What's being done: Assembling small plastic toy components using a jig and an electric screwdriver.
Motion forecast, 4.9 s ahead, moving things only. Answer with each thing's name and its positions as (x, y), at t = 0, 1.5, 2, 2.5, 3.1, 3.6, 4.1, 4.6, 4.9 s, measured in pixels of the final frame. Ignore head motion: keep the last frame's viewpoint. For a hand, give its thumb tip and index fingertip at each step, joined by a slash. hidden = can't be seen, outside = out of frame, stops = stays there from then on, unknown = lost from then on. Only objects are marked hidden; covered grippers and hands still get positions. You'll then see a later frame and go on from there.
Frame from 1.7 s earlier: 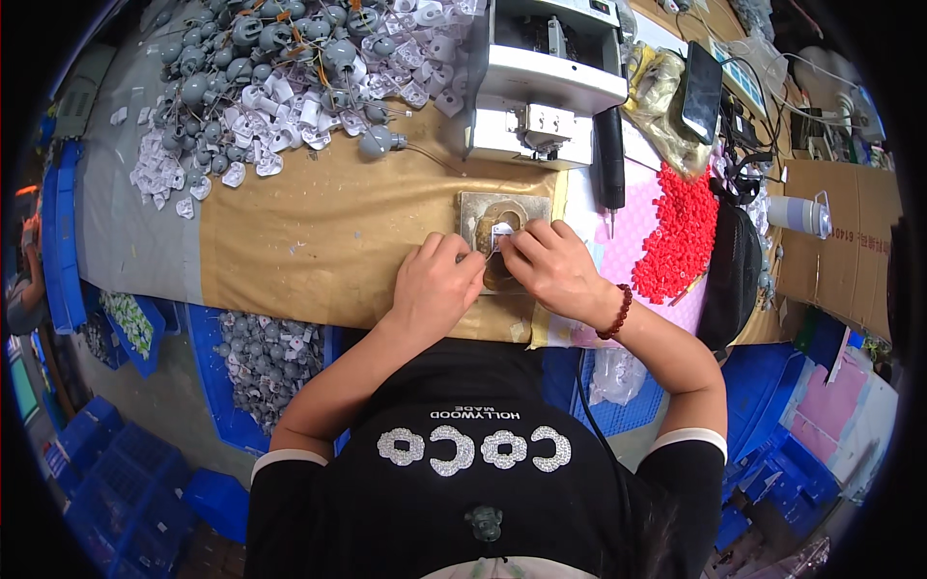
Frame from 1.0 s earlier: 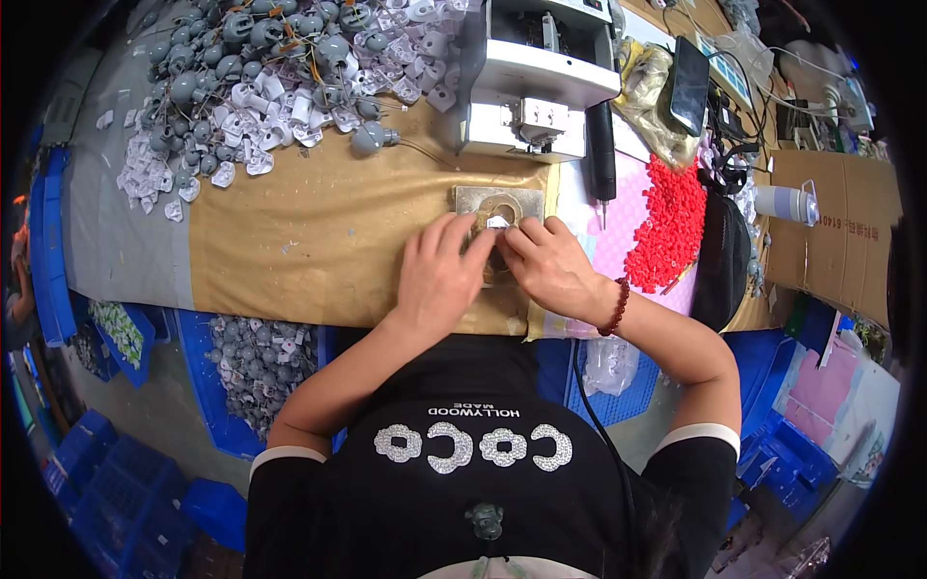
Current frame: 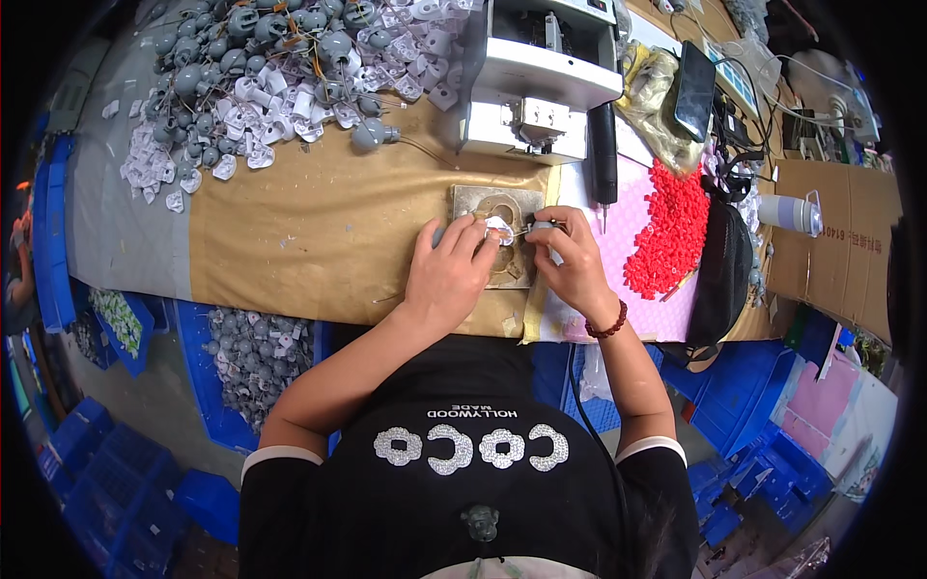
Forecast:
black electric screwdriver: (604, 153) (604, 153) (604, 153) (626, 121) (644, 46) (633, 188) (627, 244) (629, 229) (636, 231)
grey wired toy part: (540, 232) (503, 219) stops
left hand: (478, 268)/(495, 238) (478, 264)/(490, 242) (494, 243)/(502, 217) stops
right hand: (540, 246)/(533, 234) (500, 234)/(516, 210) (533, 210)/(548, 180) (610, 126)/(648, 106) (571, 57)/(607, 8) (541, 193)/(580, 121) (523, 230)/(559, 178) (527, 227)/(565, 155) (536, 224)/(583, 149)

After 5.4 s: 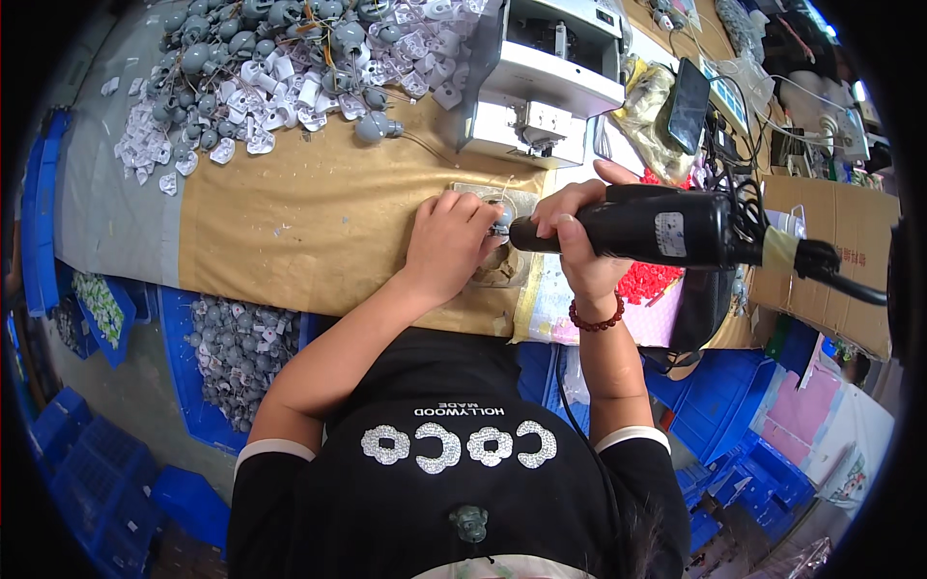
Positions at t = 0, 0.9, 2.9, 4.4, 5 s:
black electric screwdriver: (637, 226) (653, 184) (597, 171) (594, 165) (727, 147)
right hand: (544, 219)/(594, 155) (580, 174)/(618, 141) (510, 247)/(513, 237) (582, 170)/(598, 159) (640, 114)/(708, 68)

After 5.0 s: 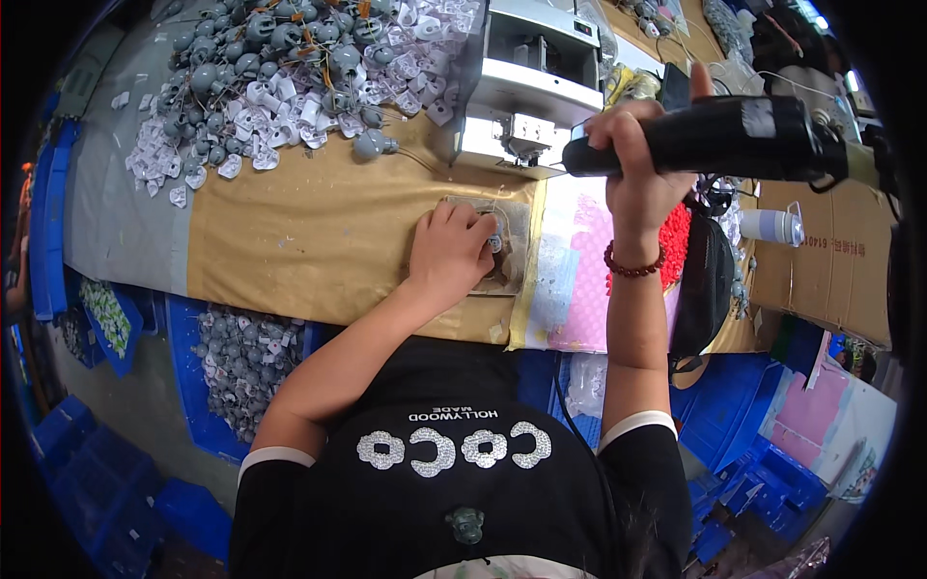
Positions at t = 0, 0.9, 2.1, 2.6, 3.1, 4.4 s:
black electric screwdriver: (695, 140) (609, 207) (629, 146) (581, 166) stops
left hand: (484, 251)/(492, 226) (480, 247)/(489, 229) (486, 246)/(484, 214) (478, 253)/(486, 232) (315, 298)/(315, 277) (466, 258)/(484, 250)
right hand: (609, 117)/(675, 67) (519, 209)/(576, 142) (589, 158)/(615, 135) (509, 205)/(503, 201) (628, 223)/(629, 209) (602, 236)/(601, 229)

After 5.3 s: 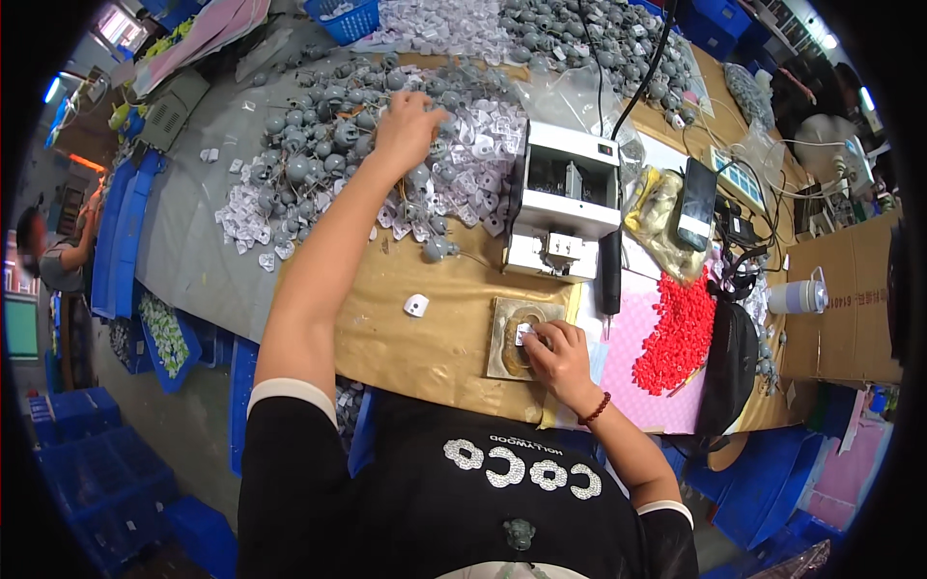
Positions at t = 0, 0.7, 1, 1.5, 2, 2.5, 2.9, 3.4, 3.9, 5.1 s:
grey wired toy part: hidden hidden hidden hidden (458, 256) (495, 258) (479, 206) (505, 372) (508, 360) (563, 353)
grey wired toy part: hidden hidden hidden hidden (450, 277) (430, 280) (391, 274) (348, 267) stops
grey wired toy part: hidden (457, 183) (441, 180) (480, 229) stops
left hand: (428, 128)/(436, 123) (426, 187)/(423, 196) (435, 226)/(434, 228) (444, 343)/(440, 317) (463, 292)/(435, 236) (450, 276)/(448, 269) (460, 307)/(468, 303) (511, 392)/(509, 339) (508, 372)/(511, 342) (502, 357)/(517, 334)
right hand: (533, 354)/(529, 340) (548, 330)/(546, 318) (505, 326)/(502, 308) (472, 284)/(464, 265) (476, 259)/(465, 251) (526, 260)/(521, 247) (514, 228)/(511, 213) (531, 357)/(526, 345) (532, 357)/(527, 338) (565, 365)/(567, 342)

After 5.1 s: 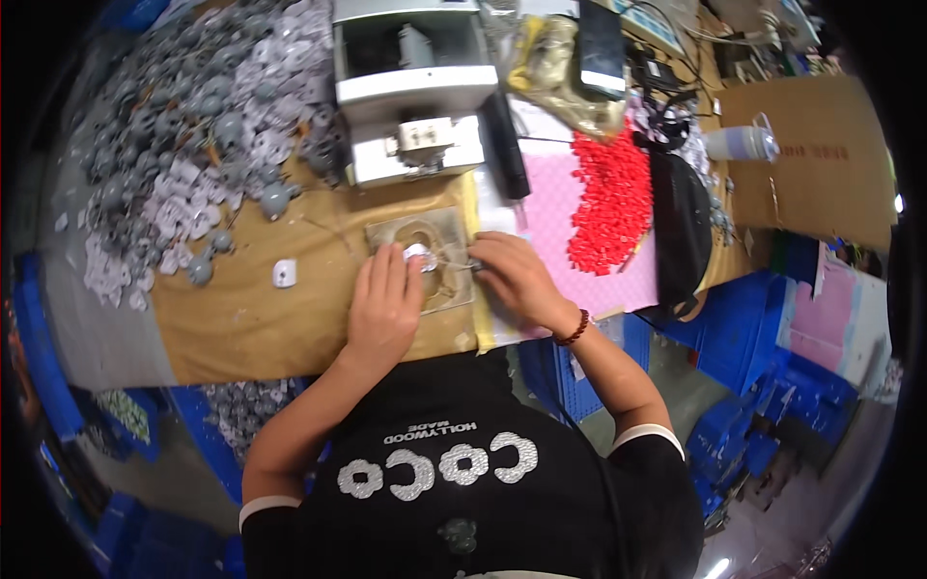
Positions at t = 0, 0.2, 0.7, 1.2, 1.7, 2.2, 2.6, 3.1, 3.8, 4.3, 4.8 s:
black electric screwdriver: (504, 148) (504, 148) (504, 148) (504, 148) (504, 148) (629, 157) (504, 65) (499, 63) (519, 240) (501, 337) (515, 292)
grey wired toy part: (477, 262) (495, 246) (482, 218) (427, 244) stops
left hand: (404, 293)/(412, 260) (410, 288)/(415, 259) (414, 278)/(420, 259) (414, 281)/(417, 267) (423, 265)/(422, 238) stops
right hand: (484, 274)/(477, 248) (487, 253)/(487, 234) (477, 236)/(472, 214) (434, 261)/(424, 228) (489, 154)/(503, 124) (549, 138)/(612, 66) (418, 88)/(462, 10) (413, 106)/(451, 22) (441, 253)/(484, 148) (440, 312)/(467, 284) (440, 284)/(464, 240)

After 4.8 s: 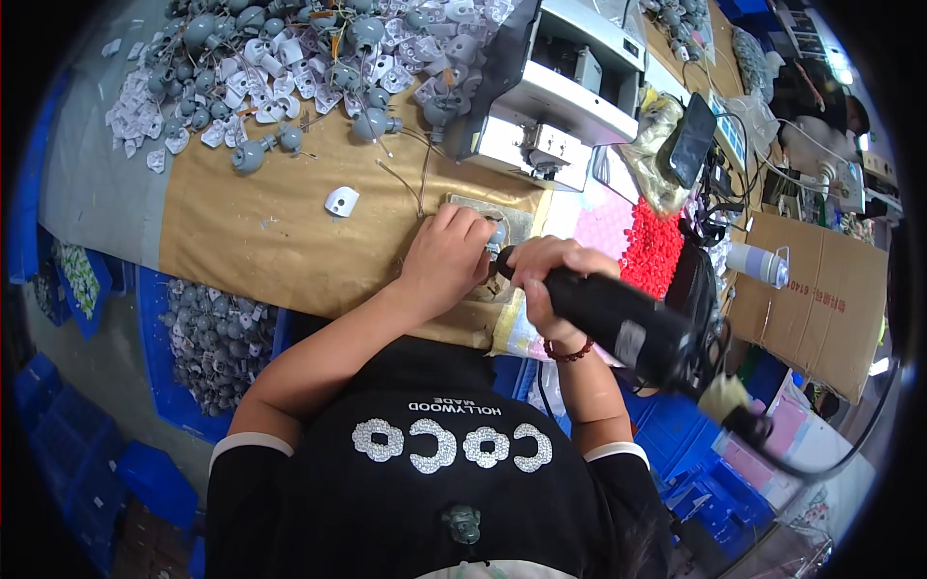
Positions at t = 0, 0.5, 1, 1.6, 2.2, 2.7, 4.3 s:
black electric screwdriver: (608, 314) (588, 187) stops
white plastic shell: (342, 201) (342, 201) (342, 201) (347, 201) (484, 247) stops
grey wired toy part: (497, 234) (496, 244) (490, 265) hidden hidden hidden hidden
grey wired toy part: (439, 110) (439, 110) (439, 110) (439, 110) (439, 110) (439, 110) (455, 292)
left hand: (479, 254)/(490, 230) (476, 260)/(488, 236) (464, 283)/(477, 259) (337, 234)/(360, 200) (467, 263)/(474, 256) (452, 217)/(452, 193) (454, 303)/(467, 279)
right hand: (522, 279)/(573, 252) (565, 217)/(580, 194) (525, 229)/(524, 215) (627, 235)/(628, 228) (590, 244)/(595, 237) (491, 267)/(489, 249) (495, 267)/(484, 250)

